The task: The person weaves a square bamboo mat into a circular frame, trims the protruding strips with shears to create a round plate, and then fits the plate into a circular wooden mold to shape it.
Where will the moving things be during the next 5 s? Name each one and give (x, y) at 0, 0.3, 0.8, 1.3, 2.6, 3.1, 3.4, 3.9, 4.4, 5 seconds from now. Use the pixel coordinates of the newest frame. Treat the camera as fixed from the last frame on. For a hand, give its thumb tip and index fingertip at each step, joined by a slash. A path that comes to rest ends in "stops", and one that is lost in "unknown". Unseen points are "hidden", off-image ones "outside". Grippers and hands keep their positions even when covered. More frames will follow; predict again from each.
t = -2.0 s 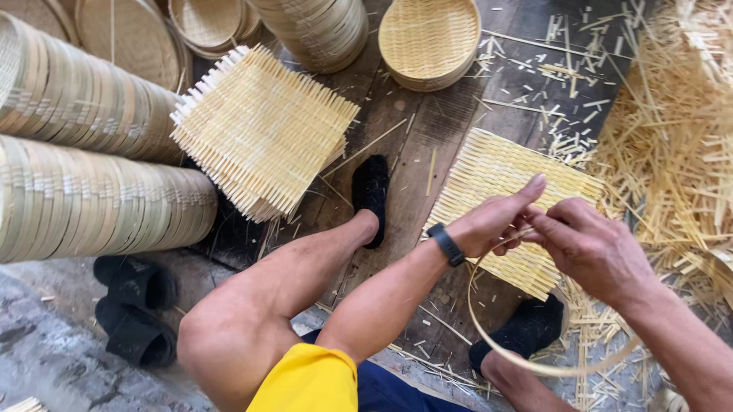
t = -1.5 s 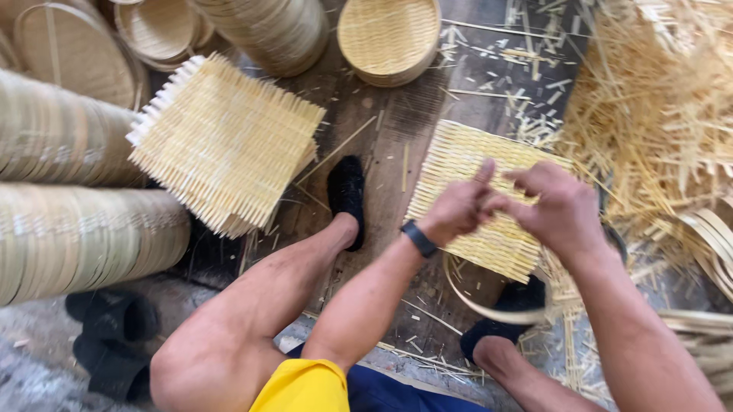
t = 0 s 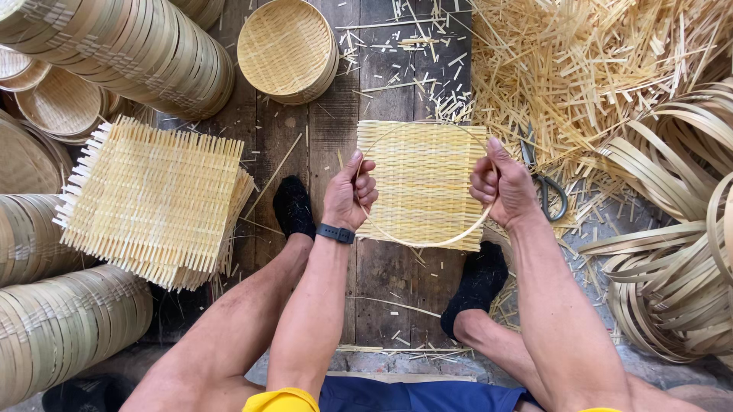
thin bamboo hoop: (424, 185) (417, 174) (415, 191) (415, 187) (415, 189) (419, 188) (417, 187) (413, 189) (415, 191) (413, 197)
woven bamboo mat: (421, 184) (421, 184) (421, 184) (421, 184) (421, 184) (420, 184) (417, 189) (413, 190) (415, 192) (410, 198)
left hand: (353, 154)/(367, 167) (353, 158)/(355, 162) (367, 187)/(360, 177) (367, 182)/(360, 172) (373, 177)/(365, 163) (416, 144)/(415, 142) (417, 139)/(413, 139) (416, 134)/(411, 143) (408, 130)/(400, 131) (369, 168)/(366, 174)
right hand: (494, 140)/(480, 167) (469, 171)/(474, 164) (464, 188)/(469, 186) (465, 185)/(470, 181) (416, 202)/(438, 163) (390, 236)/(393, 194) (426, 142)/(432, 131) (434, 140)/(435, 147) (431, 132)/(434, 147) (371, 150)/(395, 157)

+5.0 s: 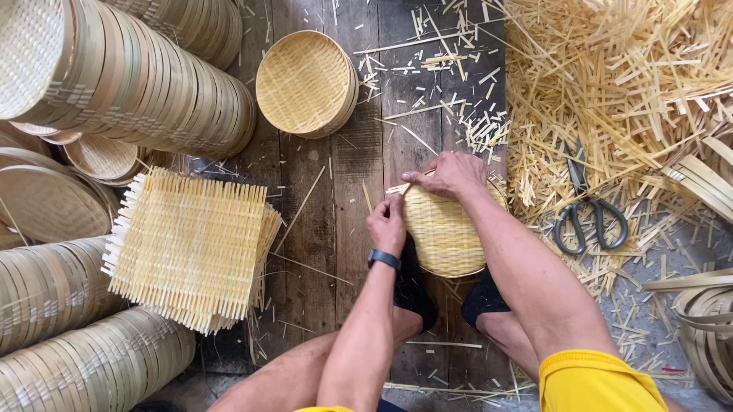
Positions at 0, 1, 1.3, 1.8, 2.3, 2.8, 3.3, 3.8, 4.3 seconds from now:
thin bamboo hoop: (449, 227) (491, 193) (441, 224) (445, 216) (453, 222) (452, 229) (466, 227) (468, 231) (466, 235)
woven bamboo mat: (447, 227) (492, 185) (440, 224) (445, 215) (453, 222) (451, 229) (465, 227) (467, 231) (465, 235)
metal shears: (584, 204) (584, 204) (579, 202) (616, 172) (563, 225) (506, 221) (527, 229) (538, 221) (528, 213)
round wooden mold with handle: hidden hidden (440, 219) (445, 212) (453, 220) (453, 227) (467, 225) (472, 229) (469, 233)
left hand: (400, 195)/(398, 199) (479, 199)/(478, 179) (427, 272)/(433, 259) (462, 230)/(444, 186) (471, 241)/(442, 189) (466, 249)/(458, 199) (491, 241)/(455, 194) (485, 249)/(469, 196) (469, 262)/(482, 205)
right hand: (401, 181)/(428, 182) (649, 268)/(653, 266) (570, 239)/(606, 217) (591, 200)/(589, 196) (545, 240)/(561, 237) (494, 244)/(512, 261) (529, 249)/(562, 241) (561, 227)/(569, 229) (539, 229)/(565, 221)

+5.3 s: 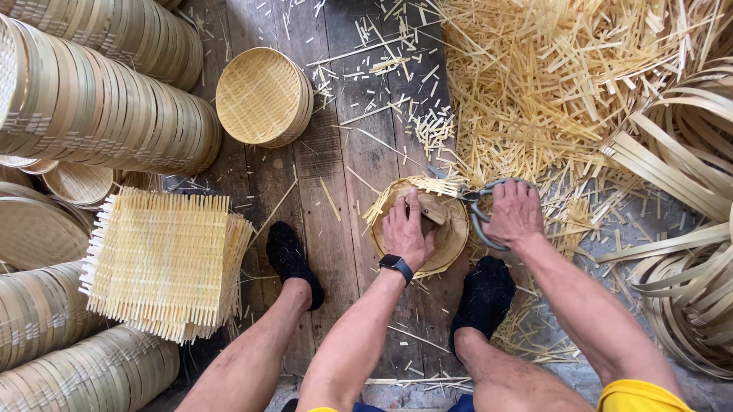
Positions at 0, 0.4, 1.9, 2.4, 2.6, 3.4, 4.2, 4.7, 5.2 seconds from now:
thin bamboo hoop: (420, 227) (418, 227) (411, 229) (406, 228) (410, 226) (412, 228) (424, 238) (419, 242) (424, 227)
woven bamboo mat: (420, 227) (418, 227) (411, 229) (406, 228) (410, 226) (412, 228) (424, 238) (419, 242) (424, 227)
metal shears: (475, 198) (475, 197) (477, 200) (470, 199) (465, 198) (460, 198) (498, 182) stops
round wooden mold with handle: (423, 223) (421, 224) (414, 229) (410, 224) (413, 224) (415, 229) (420, 243) (417, 245) (419, 222)
left hand: (430, 235)/(410, 185) (421, 242)/(427, 191) (417, 258)/(420, 198) (423, 242)/(393, 190) (418, 245)/(401, 191) (404, 248)/(436, 212) (428, 193)/(421, 189) (377, 227)/(371, 227) (377, 232)/(384, 234)
right hand: (482, 207)/(504, 194) (479, 209)/(502, 196) (488, 208)/(509, 201) (483, 211)/(502, 196) (485, 203)/(496, 198) (475, 207)/(493, 196) (458, 225)/(467, 224) (458, 240)/(465, 234) (464, 234)/(461, 236)

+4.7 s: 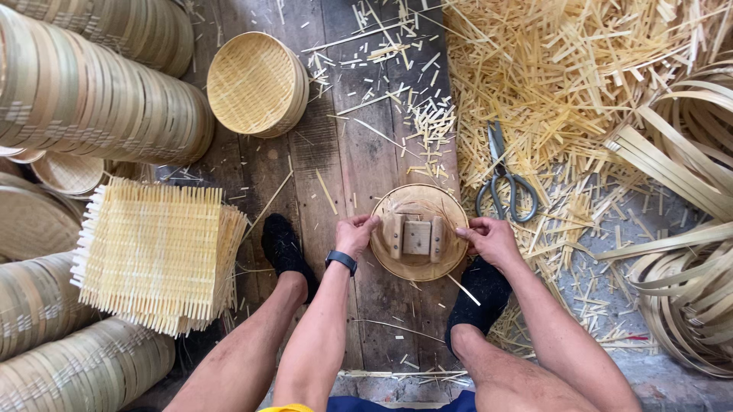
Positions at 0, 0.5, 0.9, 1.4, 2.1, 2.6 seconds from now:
thin bamboo hoop: (419, 232) (425, 218) (420, 215) (434, 196) (383, 201) (396, 160)
woven bamboo mat: (419, 232) (425, 218) (420, 215) (434, 196) (383, 201) (396, 160)
round wooden mold with handle: (417, 236) (420, 213) (418, 215) (434, 218) (512, 218) (502, 222)
left hand: (377, 217)/(371, 216) (377, 222)/(384, 224) (398, 243)/(402, 242) (412, 216)/(410, 194) (352, 182)/(333, 174) (379, 216)/(394, 202)
right hand: (459, 231)/(467, 225) (466, 227)/(463, 228) (455, 232)/(455, 238) (440, 212)/(434, 203) (541, 214)/(518, 196) (533, 218)/(518, 206)

